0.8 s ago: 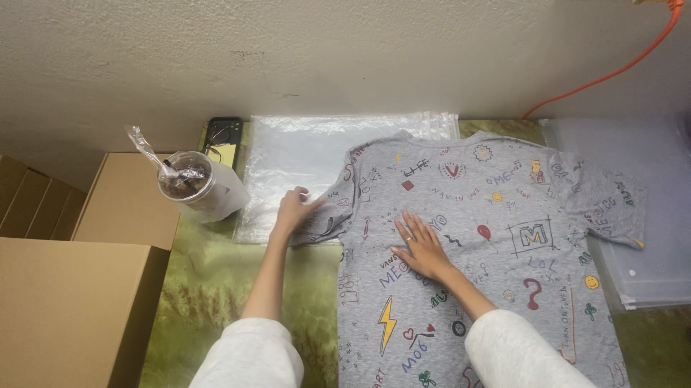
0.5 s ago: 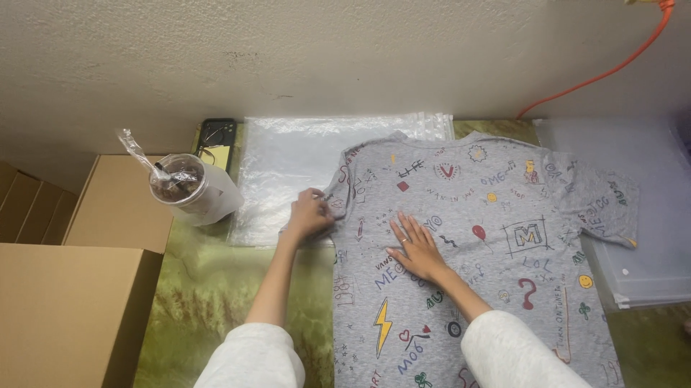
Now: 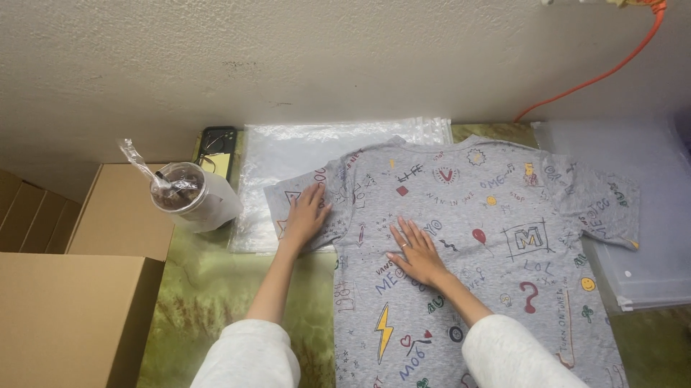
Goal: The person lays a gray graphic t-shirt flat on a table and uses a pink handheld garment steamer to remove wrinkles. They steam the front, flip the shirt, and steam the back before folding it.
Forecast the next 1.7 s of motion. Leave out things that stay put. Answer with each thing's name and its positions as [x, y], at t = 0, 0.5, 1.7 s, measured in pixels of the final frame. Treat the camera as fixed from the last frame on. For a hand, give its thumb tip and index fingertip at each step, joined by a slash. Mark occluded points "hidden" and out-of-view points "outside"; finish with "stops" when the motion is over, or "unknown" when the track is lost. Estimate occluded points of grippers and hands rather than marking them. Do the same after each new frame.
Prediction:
gray graphic t-shirt: [464, 267] [463, 262] [465, 310]
left hand: [330, 205]/[324, 185] [344, 186]/[336, 171] [346, 253]/[351, 249]
right hand: [388, 256]/[390, 227] [376, 224]/[378, 206] [497, 313]/[510, 285]

